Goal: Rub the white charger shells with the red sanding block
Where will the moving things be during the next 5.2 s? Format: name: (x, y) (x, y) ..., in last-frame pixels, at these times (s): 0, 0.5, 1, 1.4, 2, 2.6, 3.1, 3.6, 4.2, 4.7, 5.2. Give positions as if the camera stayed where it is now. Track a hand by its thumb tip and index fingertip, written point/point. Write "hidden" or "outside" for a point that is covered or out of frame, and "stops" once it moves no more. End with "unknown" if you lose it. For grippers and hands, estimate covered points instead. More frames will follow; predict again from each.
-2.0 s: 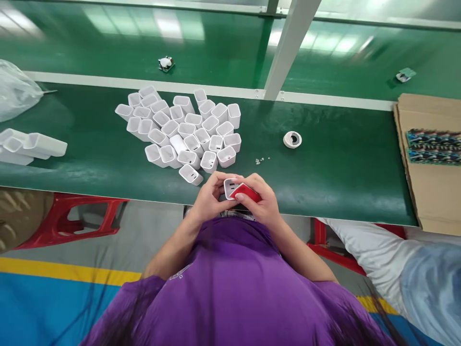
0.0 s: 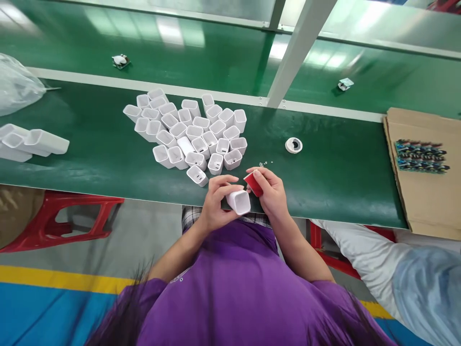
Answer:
red sanding block: (253, 185) (247, 188) (246, 198) (248, 196) (250, 190) (254, 192) (268, 191) (263, 187) (265, 184) (264, 184) (264, 189)
white charger shell: (238, 202) (220, 191) (233, 197) (233, 198) (236, 200) (236, 199) (148, 189) (51, 144) (53, 140) stops
white charger shell: (132, 112) (132, 112) (132, 112) (132, 112) (132, 112) (132, 112) (132, 112) (132, 112) (127, 120) (224, 202) (241, 196)
left hand: (246, 205)/(238, 188) (210, 199)/(228, 179) (241, 202)/(242, 189) (240, 204)/(245, 184) (242, 203)/(247, 191) (241, 203)/(248, 187) (161, 194)/(141, 178) (63, 150)/(39, 129) (130, 125)/(127, 114) (221, 207)/(220, 199) (246, 201)/(245, 191)
right hand: (252, 170)/(245, 172) (243, 177)/(238, 179) (247, 191)/(239, 194) (238, 192)/(241, 198) (240, 182)/(248, 193) (245, 181)/(250, 189) (257, 181)/(260, 185) (252, 181)/(256, 186) (254, 183)/(254, 180) (257, 183)/(254, 178) (259, 189)/(258, 173)

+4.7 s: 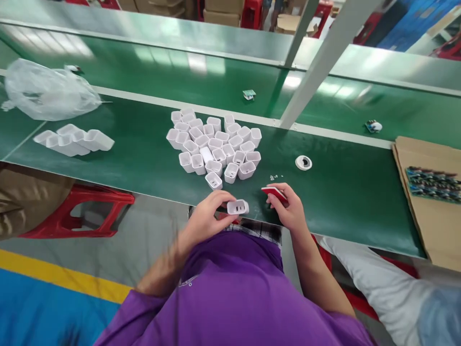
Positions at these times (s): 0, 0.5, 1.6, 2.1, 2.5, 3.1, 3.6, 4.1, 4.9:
red sanding block: (274, 195) (275, 200) (264, 204) (262, 206) (263, 201) (262, 205) (267, 214) (269, 207) (271, 210)
white charger shell: (237, 207) (252, 204) (246, 200) (250, 212) (247, 200) (247, 205) (247, 209) (253, 206) (261, 212)
left hand: (233, 212)/(234, 204) (256, 210)/(255, 200) (259, 214)/(249, 200) (254, 220)/(249, 207) (261, 213)/(249, 202) (256, 215)/(248, 204) (262, 224)/(254, 209) (256, 206)/(258, 193) (259, 210)/(271, 202)
right hand: (268, 193)/(265, 189) (270, 198)/(269, 185) (258, 203)/(253, 194) (255, 196)/(256, 205) (262, 192)/(258, 197) (259, 197)/(256, 202) (262, 209)/(260, 210) (265, 202)/(261, 201) (271, 202)/(266, 204)

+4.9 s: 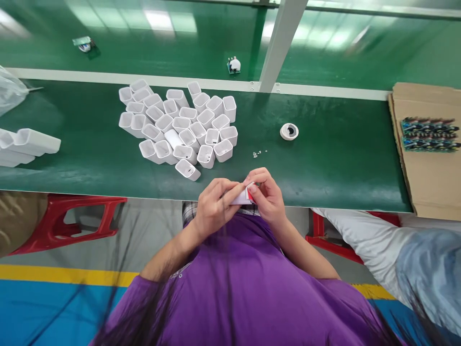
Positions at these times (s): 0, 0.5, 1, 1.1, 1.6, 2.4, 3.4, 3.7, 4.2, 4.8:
red sanding block: (251, 193) (249, 195) (244, 193) (244, 194) (256, 176) (246, 186) (242, 190) (241, 190) (247, 186) (248, 184)
white charger shell: (241, 196) (239, 196) (229, 188) (228, 192) (229, 191) (204, 189) (67, 146) (38, 133) (41, 128) (41, 128)
white charger shell: (126, 121) (126, 121) (126, 121) (126, 121) (126, 121) (126, 121) (126, 121) (126, 121) (123, 127) (225, 193)
left hand: (242, 194)/(251, 184) (237, 193)/(245, 186) (240, 196)/(235, 183) (241, 197)/(237, 187) (239, 201)/(232, 184) (201, 187)/(220, 168) (78, 149)/(59, 138) (55, 136)/(26, 117) (135, 134)/(123, 117) (231, 198)/(231, 173)
right hand: (250, 184)/(246, 187) (249, 186)/(246, 188) (244, 182)/(243, 185) (235, 187)/(236, 189) (252, 159)/(254, 168) (243, 175)/(244, 178) (236, 180)/(240, 180) (234, 178)/(239, 180) (243, 172)/(242, 176) (242, 176)/(241, 176)

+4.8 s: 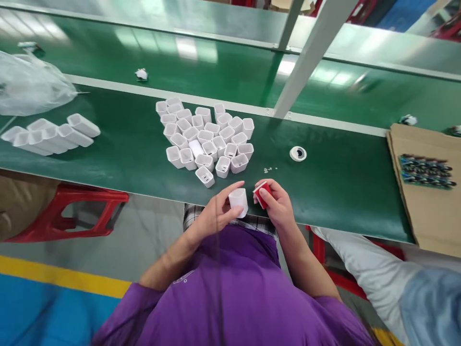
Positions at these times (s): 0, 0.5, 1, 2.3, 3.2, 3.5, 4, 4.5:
red sanding block: (261, 195) (261, 194) (259, 193) (263, 196) (261, 191) (274, 191) (261, 200) (254, 197)
left hand: (244, 207)/(245, 184) (251, 204)/(251, 184) (251, 202)/(251, 182) (249, 200)/(252, 184) (248, 205)/(251, 181) (249, 209)/(247, 180) (250, 209)/(246, 188) (250, 210)/(251, 193)
right hand: (258, 187)/(255, 188) (251, 186)/(255, 195) (252, 185)/(256, 193) (259, 188)/(258, 193) (257, 178)/(258, 186) (275, 175)/(271, 182) (255, 194)/(247, 192) (246, 191)/(241, 190)

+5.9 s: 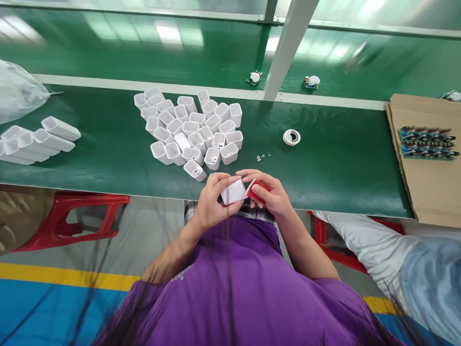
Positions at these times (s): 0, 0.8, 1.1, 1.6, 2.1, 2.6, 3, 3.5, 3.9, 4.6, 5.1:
red sanding block: (254, 190) (249, 191) (251, 184) (252, 182) (247, 176) (248, 181) (257, 177) (251, 182) stops
white charger shell: (233, 192) (231, 191) (235, 194) (224, 184) (231, 192) (231, 188) (228, 185) (95, 148) (64, 124) (66, 115) (66, 115)
white charger shell: (140, 101) (140, 101) (140, 101) (140, 101) (140, 101) (140, 101) (140, 101) (140, 101) (140, 101) (112, 105) (226, 191)
left hand: (239, 197)/(240, 179) (241, 198)/(242, 179) (241, 201)/(240, 180) (218, 184)/(229, 177) (219, 184)/(236, 187) (228, 184)/(233, 186) (214, 172)/(230, 184) (108, 151)/(87, 143) (73, 128)/(51, 117) (125, 112)/(112, 98) (228, 196)/(228, 175)
right hand: (249, 184)/(242, 182) (238, 182)/(246, 183) (243, 174)/(251, 177) (248, 171)/(242, 165) (238, 167)/(234, 175) (236, 176)/(230, 175) (246, 170)/(243, 170) (239, 176)/(239, 174) (239, 174)/(238, 174) (241, 175)/(237, 175) (245, 174)/(240, 174)

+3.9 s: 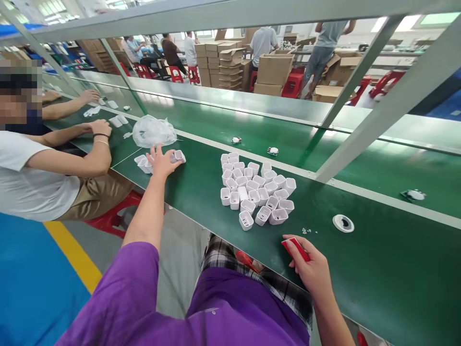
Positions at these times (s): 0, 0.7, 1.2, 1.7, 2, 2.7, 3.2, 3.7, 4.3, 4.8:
red sanding block: (296, 250) (295, 250) (300, 249) (298, 256) (304, 250) (302, 254) (298, 249) (312, 264) (295, 260) (303, 251)
white charger shell: (225, 159) (213, 157) (274, 251) (282, 253) (286, 257) (284, 258) (283, 260) (282, 254) (281, 256) (282, 253)
left hand: (182, 160)/(176, 152) (217, 162)/(213, 152) (276, 257)/(276, 236) (289, 261)/(290, 244) (291, 262)/(292, 247) (291, 259)/(292, 252) (290, 268)/(289, 249) (287, 270)/(284, 244) (284, 269)/(290, 248) (283, 267)/(285, 245)
right hand: (286, 239)/(283, 238) (288, 240)/(281, 238) (295, 242)/(287, 240) (292, 246)/(288, 254) (302, 236)/(296, 246) (303, 239)/(295, 248) (289, 240)/(294, 256) (313, 248)/(304, 256) (282, 253)/(289, 249) (296, 244)/(293, 244)

